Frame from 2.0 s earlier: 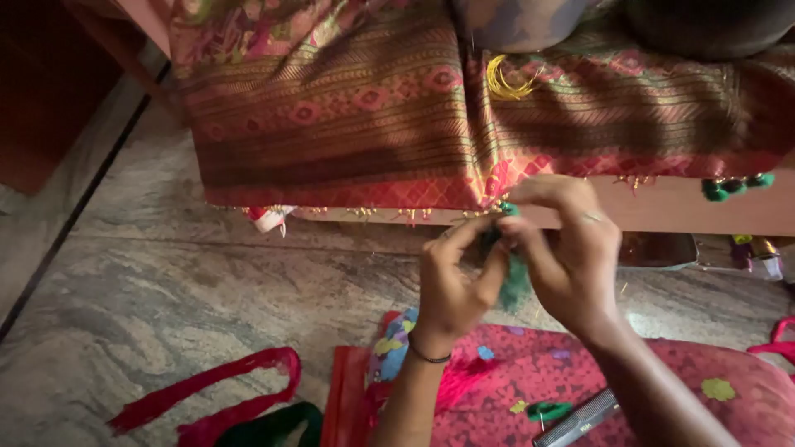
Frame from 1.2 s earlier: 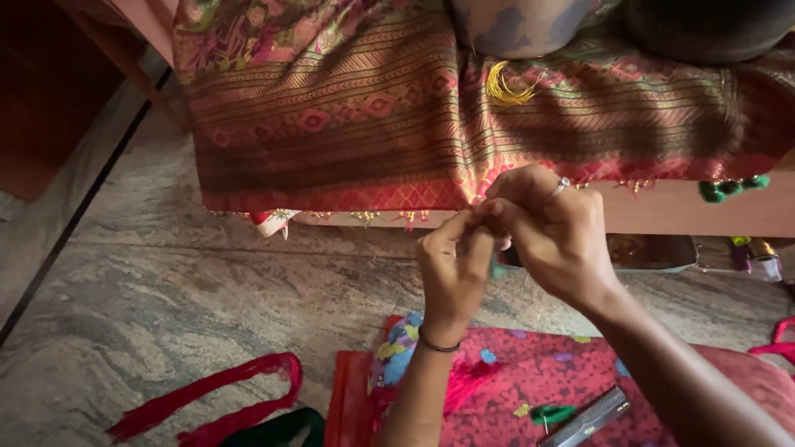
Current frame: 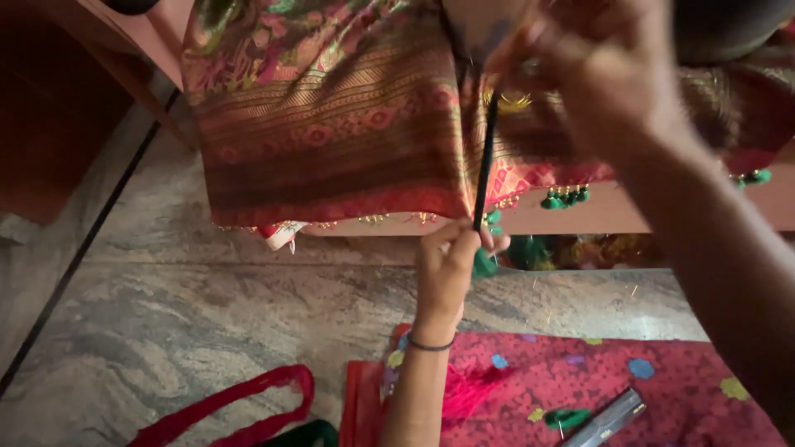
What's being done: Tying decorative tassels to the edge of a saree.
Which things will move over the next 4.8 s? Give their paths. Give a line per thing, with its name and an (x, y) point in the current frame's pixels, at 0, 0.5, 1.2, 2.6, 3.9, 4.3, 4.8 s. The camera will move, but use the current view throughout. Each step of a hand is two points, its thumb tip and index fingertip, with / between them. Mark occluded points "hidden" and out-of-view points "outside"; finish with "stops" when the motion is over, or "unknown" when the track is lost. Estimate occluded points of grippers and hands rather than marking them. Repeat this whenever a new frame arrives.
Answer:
dark green thread tassel: (486, 168) (494, 141) (483, 154) (474, 268) (464, 257) (459, 278) (460, 276)
black comb: (605, 420) (605, 420) (605, 420) (605, 420) (605, 420) (605, 420) (588, 418)
left hand: (475, 230)/(489, 245) (472, 241)/(462, 195) (469, 249)/(490, 252) (468, 258)/(481, 265) (451, 238)/(474, 239) (448, 234)/(471, 230) (454, 237)/(474, 234)
right hand: (525, 17)/(520, 31) outside outside/(508, 10) (490, 246)/(479, 252) (600, 346)/(575, 270) (614, 371)/(583, 309) (598, 425)/(577, 411)

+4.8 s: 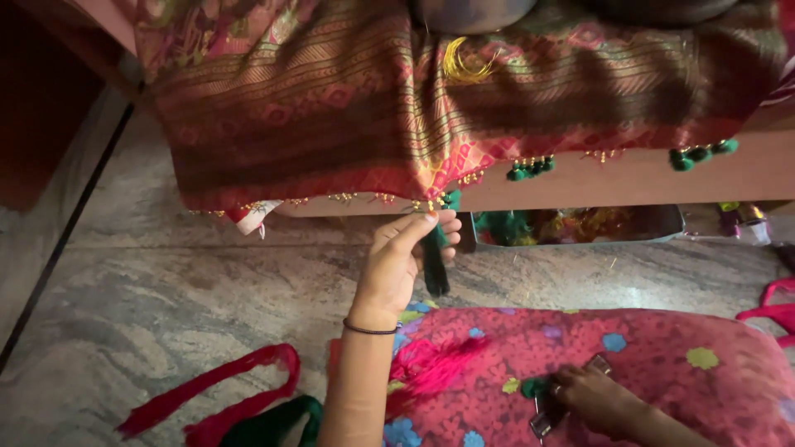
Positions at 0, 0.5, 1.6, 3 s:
dark green thread tassel: (434, 258) (442, 246) (443, 256) (462, 283)
black comb: (569, 395) (537, 216) (505, 243) (568, 402)
left hand: (427, 219)/(448, 216) (434, 216)/(454, 215) (433, 217)/(453, 221) (452, 264)/(452, 266)
right hand: (578, 401)/(559, 388) (536, 242)/(521, 202) (517, 254)/(513, 240) (445, 239)/(433, 247)

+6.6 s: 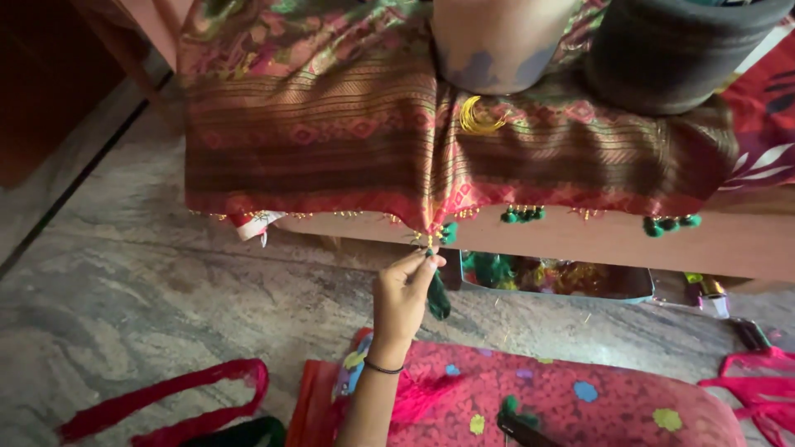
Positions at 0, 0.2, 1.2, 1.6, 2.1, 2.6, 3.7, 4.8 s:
dark green thread tassel: (437, 292) (435, 282) (412, 253) (407, 274) (431, 282) hidden hidden (431, 270)
left hand: (432, 259)/(439, 260) (435, 258)/(440, 256) (418, 255)/(424, 258) (419, 257)/(417, 256) (423, 257)/(430, 256) (421, 261)/(419, 254) (420, 262)/(418, 259) (429, 261)/(430, 258)

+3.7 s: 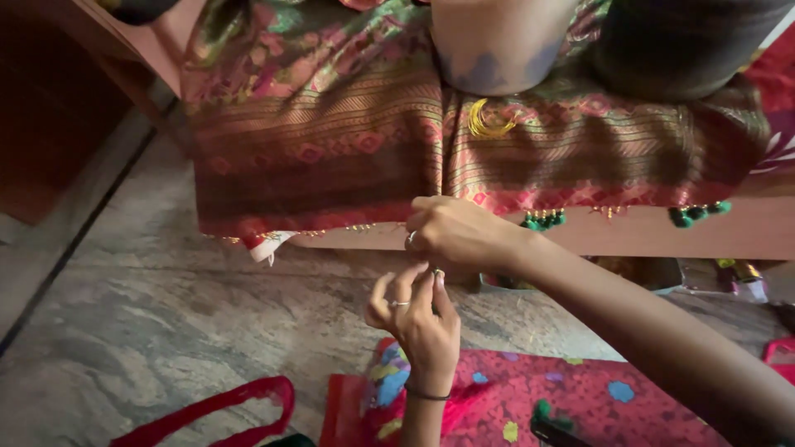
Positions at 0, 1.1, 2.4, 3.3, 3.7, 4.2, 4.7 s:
short gold thread: hidden (451, 269) (453, 270) (445, 261) (428, 286) (457, 258) (457, 255)
left hand: (440, 278)/(438, 275) (450, 276)/(451, 272) (449, 277)/(461, 271) (454, 271)/(449, 269) (453, 271)/(453, 277) (459, 271)/(447, 266) (447, 254)/(447, 249)
right hand: (426, 260)/(431, 253) (462, 277)/(463, 266) (467, 287)/(464, 278) (471, 276)/(459, 264) (475, 248)/(473, 250) (467, 255)/(463, 257) (472, 253)/(472, 244)

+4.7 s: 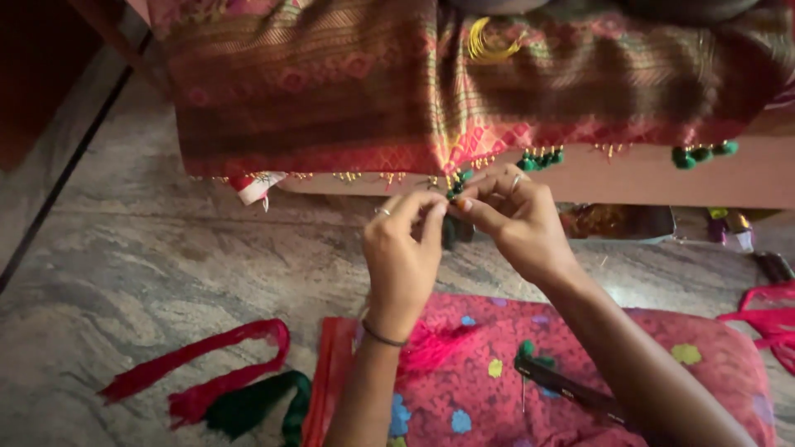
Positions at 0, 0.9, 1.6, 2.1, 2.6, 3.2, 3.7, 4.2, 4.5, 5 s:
short gold thread: (450, 204) (454, 201) (447, 205) (442, 208) (440, 207) (445, 206) (446, 198) (440, 186) (443, 199) (444, 199)
left hand: (439, 203)/(439, 197) (446, 203)/(447, 193) (440, 206)/(437, 204) (429, 208)/(433, 210) (432, 212)/(436, 219) (430, 203)/(430, 207) (442, 206)/(439, 196) (440, 197)/(430, 195) (430, 200)/(428, 198) (426, 199)/(422, 202)
right hand: (466, 203)/(466, 193) (463, 200)/(463, 201) (454, 212)/(453, 197) (462, 211)/(460, 203) (447, 218)/(447, 206) (465, 211)/(465, 211) (459, 207)/(455, 198) (453, 197)/(448, 183) (460, 203)/(459, 193) (460, 201)/(463, 201)

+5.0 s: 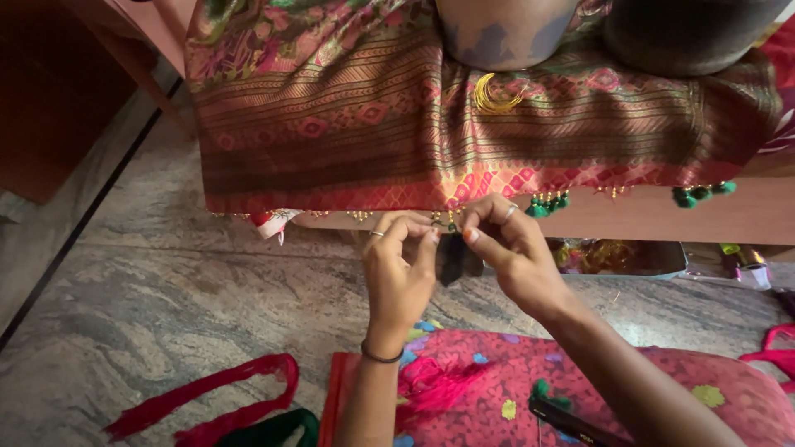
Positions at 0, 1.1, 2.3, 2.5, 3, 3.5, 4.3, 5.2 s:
dark green thread tassel: (455, 257) (449, 249) (450, 252) (438, 232) (443, 260) (431, 241) (433, 240) (445, 256)
short gold thread: (448, 231) (448, 232) (446, 206) (439, 214) (424, 231) (421, 234) (424, 237) hidden
left hand: (431, 231)/(428, 233) (432, 232)/(431, 234) (426, 202)/(432, 230) (416, 224)/(428, 210) (433, 236)/(422, 241) (412, 244)/(412, 241) (412, 248)/(418, 247) (431, 250)/(429, 244)
right hand: (464, 232)/(467, 232) (463, 242)/(463, 241) (456, 213)/(453, 217) (476, 262)/(474, 250) unknown

